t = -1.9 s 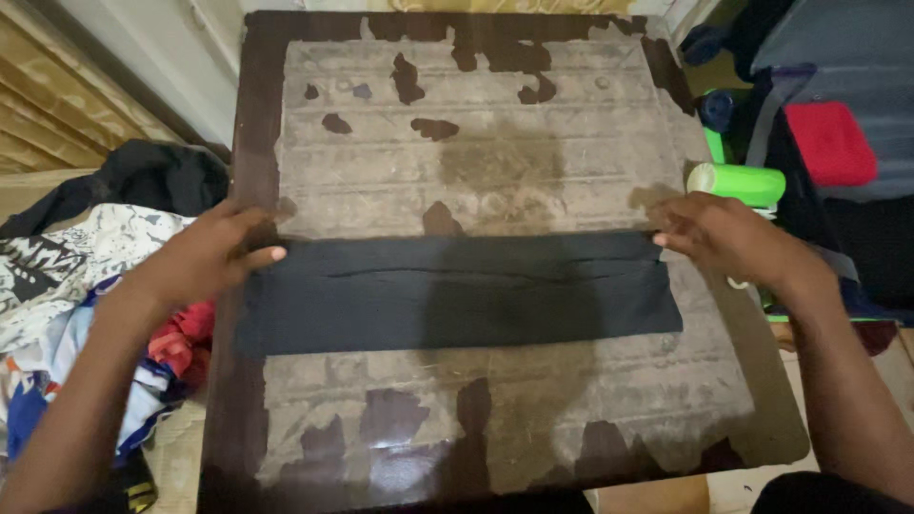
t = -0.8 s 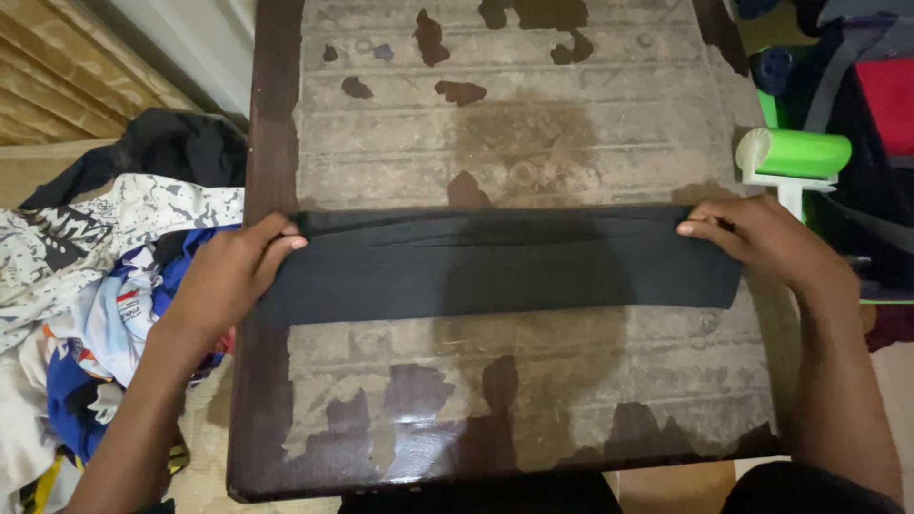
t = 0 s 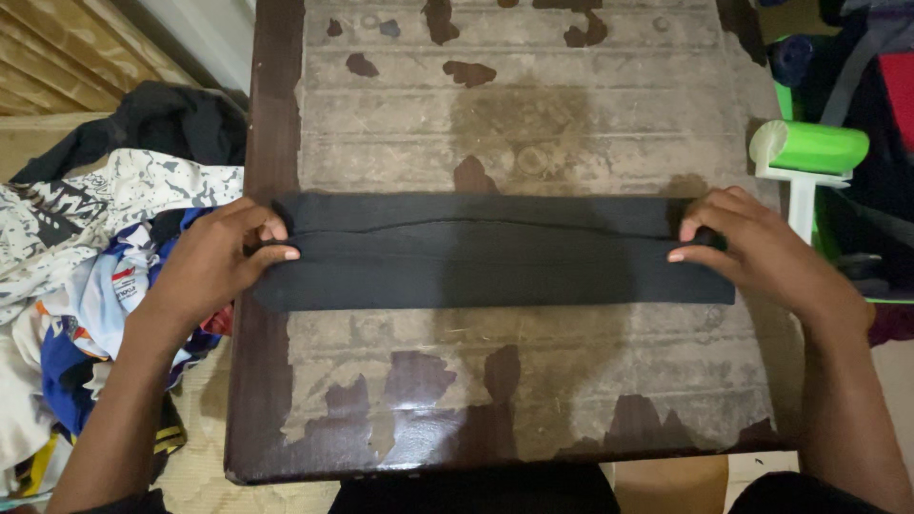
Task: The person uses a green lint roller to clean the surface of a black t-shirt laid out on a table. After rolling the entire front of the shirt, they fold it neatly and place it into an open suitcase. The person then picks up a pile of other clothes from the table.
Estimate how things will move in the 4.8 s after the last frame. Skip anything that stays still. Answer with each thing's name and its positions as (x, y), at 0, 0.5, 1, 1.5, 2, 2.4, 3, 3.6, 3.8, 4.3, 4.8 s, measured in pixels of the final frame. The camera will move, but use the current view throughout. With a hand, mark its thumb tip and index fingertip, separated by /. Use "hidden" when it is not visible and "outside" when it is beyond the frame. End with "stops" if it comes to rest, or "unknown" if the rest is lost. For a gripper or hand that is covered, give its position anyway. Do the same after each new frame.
black t-shirt: (488, 251) (493, 253) (492, 252) (489, 236) (520, 236) (511, 237) (506, 232) (499, 243) (501, 242) (502, 235) (499, 216)
left hand: (295, 258)/(276, 238) (281, 236)/(263, 233) (331, 250)/(323, 218) (364, 228)/(407, 192) (446, 320)/(507, 294) (455, 350)/(501, 316) (451, 345)/(485, 297) (478, 355)/(466, 349) (483, 336)/(475, 319) (475, 301)/(480, 315) (423, 246)/(450, 201)
right hand: (675, 269)/(690, 244) (690, 239)/(697, 218) (672, 236)/(670, 191) (644, 261)/(632, 222) (622, 371)/(550, 333) (548, 390)/(502, 374) (550, 333)/(534, 302) (566, 369)/(561, 319) (563, 353)/(558, 323) (544, 300)/(538, 289) (561, 235)/(537, 196)

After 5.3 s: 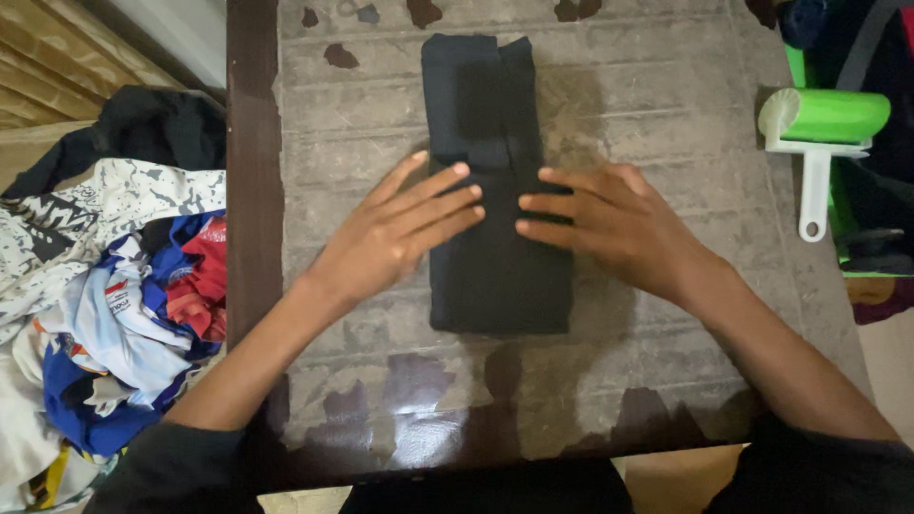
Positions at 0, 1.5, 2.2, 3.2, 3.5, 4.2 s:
black t-shirt: (493, 188) (506, 153) (593, 115) outside outside outside
left hand: (435, 231)/(477, 214) (472, 126)/(443, 151) (515, 94)/(500, 78) outside outside outside
right hand: (578, 238)/(525, 228) (540, 168)/(540, 179) (585, 167)/(584, 132) outside outside outside

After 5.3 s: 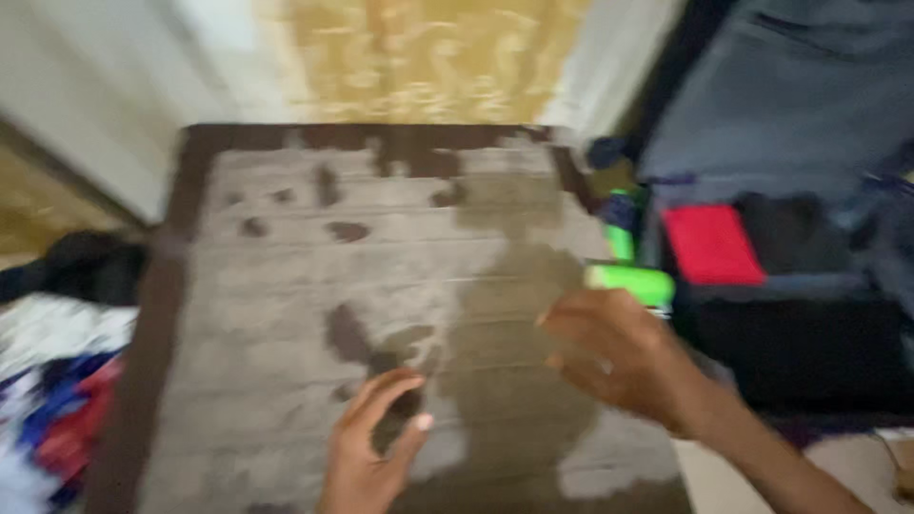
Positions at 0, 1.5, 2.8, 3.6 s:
blue and white patterned jersey: (20, 428) outside outside (44, 429)
left hand: (429, 416)/(421, 379) outside outside/(59, 484) outside/(55, 495)
right hand: (555, 360)/(549, 320) outside (50, 424)/(29, 472) (134, 350)/(82, 251)

